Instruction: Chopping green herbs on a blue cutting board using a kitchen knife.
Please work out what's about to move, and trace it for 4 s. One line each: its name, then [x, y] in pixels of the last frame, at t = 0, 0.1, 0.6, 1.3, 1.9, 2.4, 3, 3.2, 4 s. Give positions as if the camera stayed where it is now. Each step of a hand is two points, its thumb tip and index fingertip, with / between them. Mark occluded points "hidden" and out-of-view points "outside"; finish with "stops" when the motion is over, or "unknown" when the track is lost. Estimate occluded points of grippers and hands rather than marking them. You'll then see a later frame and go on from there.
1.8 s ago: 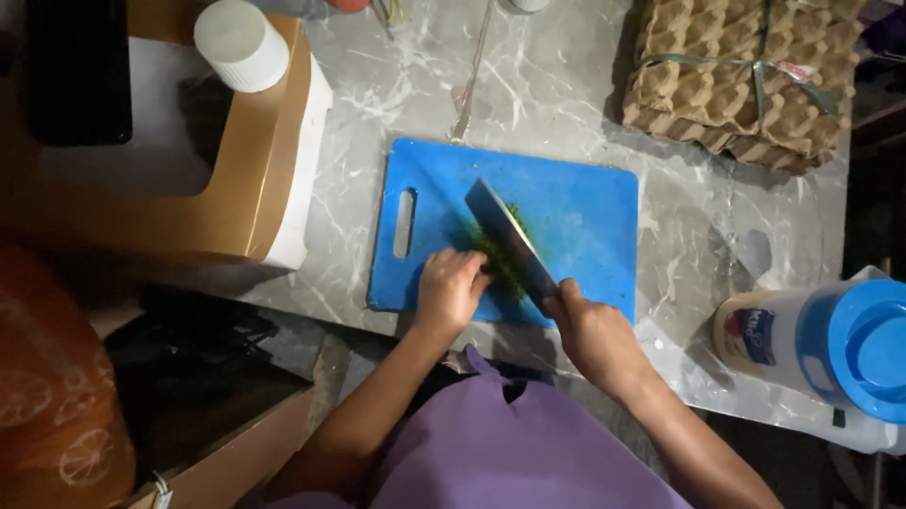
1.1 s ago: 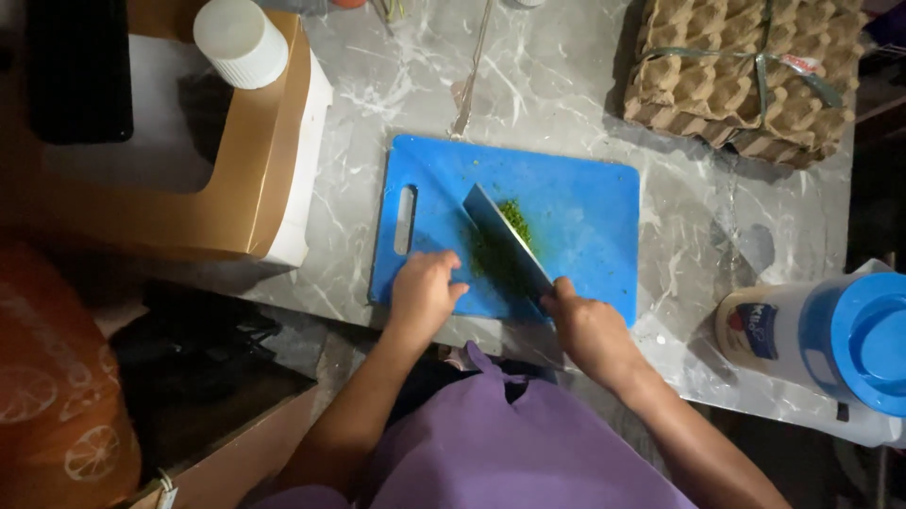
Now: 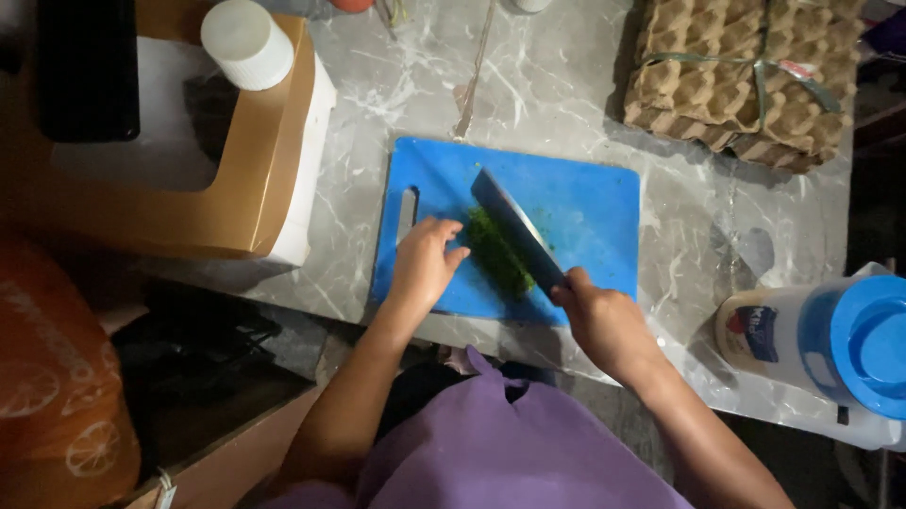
steel cleaver knife: [538, 260] [535, 254] [530, 257] [526, 253] [525, 265] [531, 259] [582, 314] [555, 273] [509, 270]
left hand: [467, 252]/[459, 229] [464, 255]/[456, 240] [463, 259]/[457, 255] [466, 260]/[460, 254] [461, 258]/[455, 251] [461, 258]/[454, 249] [511, 308]/[500, 240] [523, 263]/[499, 214] [466, 269]/[458, 263]
right hand: [558, 297]/[574, 295] [555, 297]/[570, 294] [550, 299]/[565, 296] [539, 286]/[556, 282] [542, 304]/[562, 300] [550, 297]/[566, 297] [589, 332]/[584, 336] [558, 290]/[557, 310] [528, 311]/[543, 303]

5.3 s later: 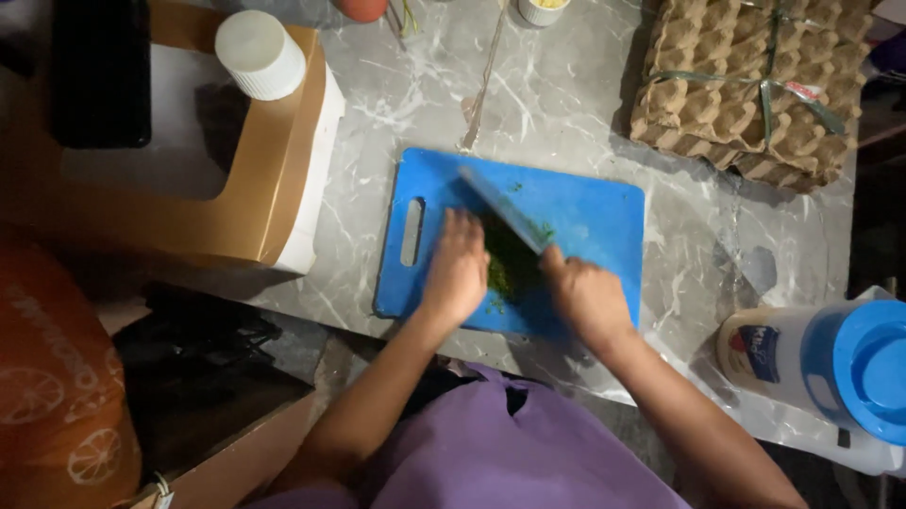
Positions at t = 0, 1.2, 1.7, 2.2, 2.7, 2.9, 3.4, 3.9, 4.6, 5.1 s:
steel cleaver knife: [529, 239] [531, 276] [538, 267] [565, 284] [539, 254] [534, 264] [528, 273] [537, 256] [534, 245] [535, 265]
left hand: [485, 254]/[477, 222] [458, 277]/[454, 261] [472, 272]/[448, 213] [501, 277]/[508, 221] [472, 256]/[468, 244] [478, 261]/[473, 258] [472, 262]/[467, 256] [475, 266]/[470, 258] [490, 270]/[475, 217] [468, 273]/[460, 248]
right hand: [553, 273]/[552, 264] [550, 314]/[564, 306] [557, 312]/[571, 309] [576, 303]/[572, 293] [554, 298]/[573, 296] [550, 305]/[566, 295] [546, 311]/[560, 306] [553, 291]/[568, 287] [553, 280]/[561, 275] [554, 311]/[569, 308]

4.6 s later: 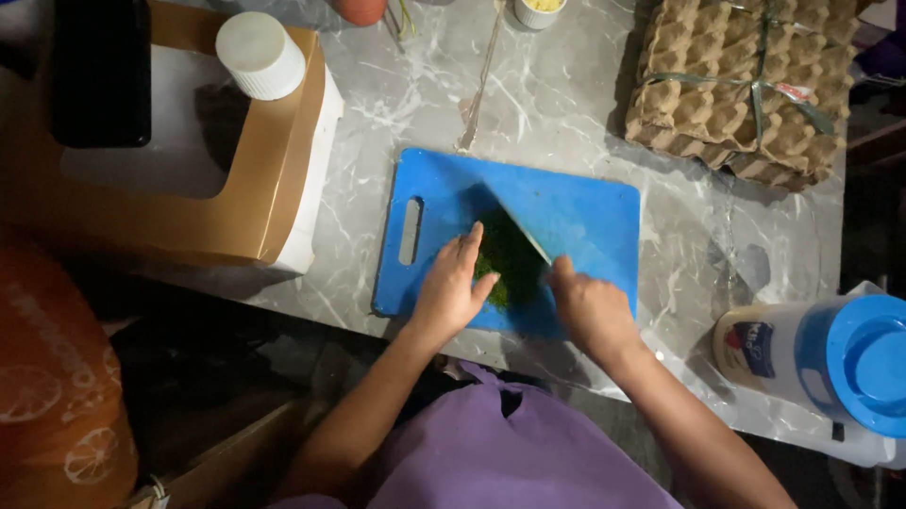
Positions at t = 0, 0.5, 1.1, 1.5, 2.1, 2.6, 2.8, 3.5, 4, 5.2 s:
steel cleaver knife: [535, 249] [536, 269] [528, 289] [536, 272] [577, 314] [538, 271] [523, 267] [529, 268] [534, 270] [536, 270]
left hand: [492, 274]/[476, 221] [469, 277]/[461, 252] [467, 275]/[458, 251] [471, 260]/[472, 245] [500, 290]/[496, 240] [473, 256]/[467, 246] [469, 259]/[461, 239] [466, 255]/[458, 236] [467, 258]/[459, 238] [473, 257]/[477, 222]
right hand: [553, 284]/[561, 278] [555, 314]/[570, 312] [549, 330]/[565, 327] [555, 313]/[571, 310] [583, 335]/[581, 329] [550, 303]/[566, 305] [538, 305]/[553, 305] [548, 308]/[563, 305] [550, 309]/[567, 308] [550, 306]/[569, 301]

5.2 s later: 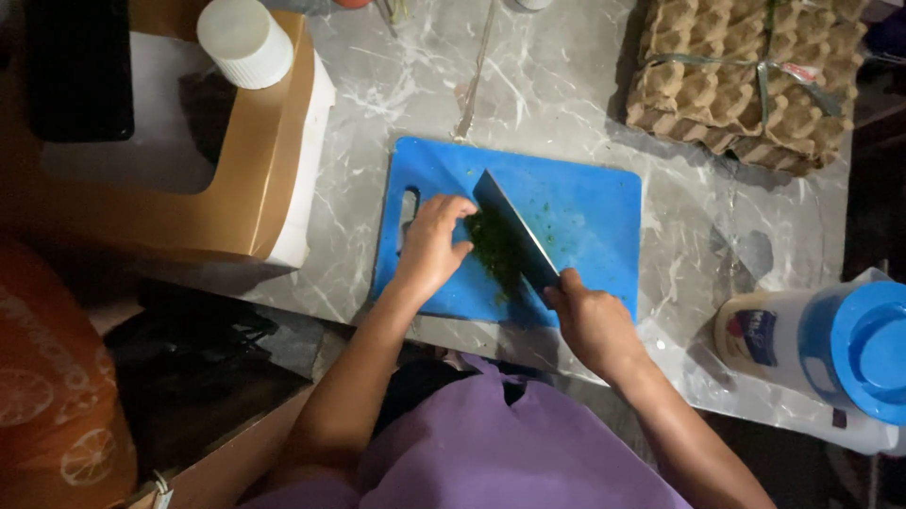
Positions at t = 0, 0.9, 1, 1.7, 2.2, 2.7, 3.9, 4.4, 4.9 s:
steel cleaver knife: [532, 262] [529, 257] [528, 263] [541, 259] [588, 292] [534, 256] [527, 260] [540, 273] [549, 267]
left hand: [469, 249]/[472, 214] [459, 239]/[455, 233] [459, 242]/[456, 236] [479, 238]/[467, 216] [512, 303]/[508, 216] [477, 233]/[470, 236] [456, 252]/[450, 242] [469, 287]/[449, 216] [482, 256]/[498, 219]
right hand: [547, 298]/[566, 292] [546, 298]/[562, 299] [547, 299]/[562, 296] [558, 303]/[574, 299] [596, 305]/[591, 312] [546, 281]/[557, 286] [546, 295]/[562, 290] [555, 301]/[567, 301] [559, 289]/[565, 301]

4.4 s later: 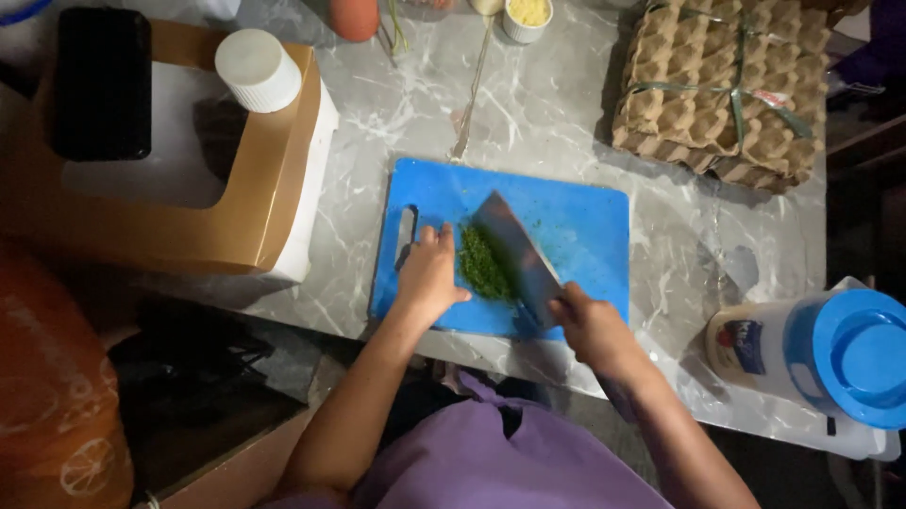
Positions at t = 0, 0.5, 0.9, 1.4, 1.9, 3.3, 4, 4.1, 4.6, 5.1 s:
steel cleaver knife: [535, 283] [544, 277] [522, 274] [523, 278] [530, 265] [513, 288] [532, 268] [535, 267] [522, 279] [533, 278]
left hand: [466, 298]/[446, 229] [479, 268]/[493, 231] [460, 255]/[457, 251] [453, 284]/[440, 252] [463, 246]/[459, 220] [441, 241]/[435, 234] [450, 247]/[447, 239] stops
right hand: [550, 309]/[563, 310] [554, 298]/[561, 309] [542, 315]/[555, 311] [540, 317]/[556, 312] [547, 304]/[562, 298] [536, 326]/[547, 318] [550, 307]/[564, 298] [552, 306]/[568, 302] [543, 314]/[556, 307] [551, 306]/[566, 298]

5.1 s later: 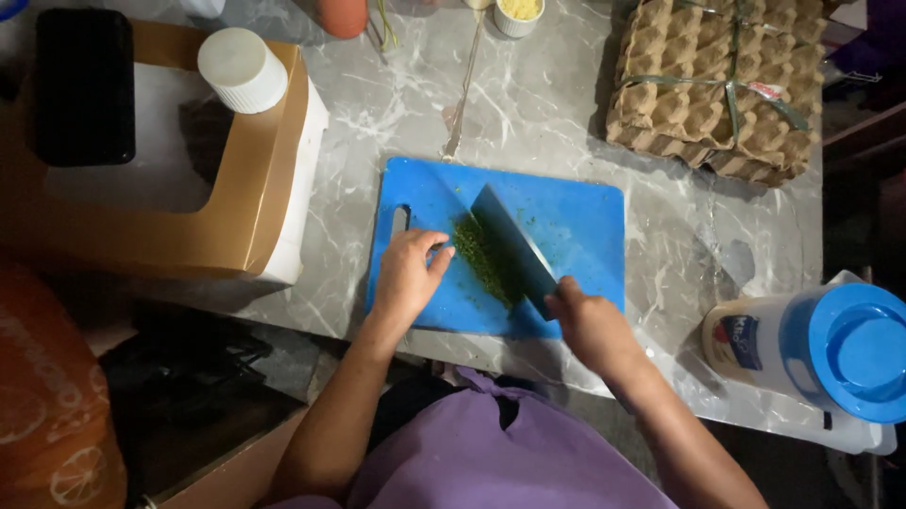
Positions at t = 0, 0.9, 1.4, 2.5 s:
steel cleaver knife: [531, 276] [514, 261] [519, 255] [562, 277]
left hand: [451, 250]/[446, 241] [447, 256]/[440, 247] [448, 254]/[445, 249] [473, 271]/[528, 225]
right hand: [549, 304]/[564, 296] [529, 300]/[546, 300] [535, 295]/[551, 294] [580, 292]/[570, 299]

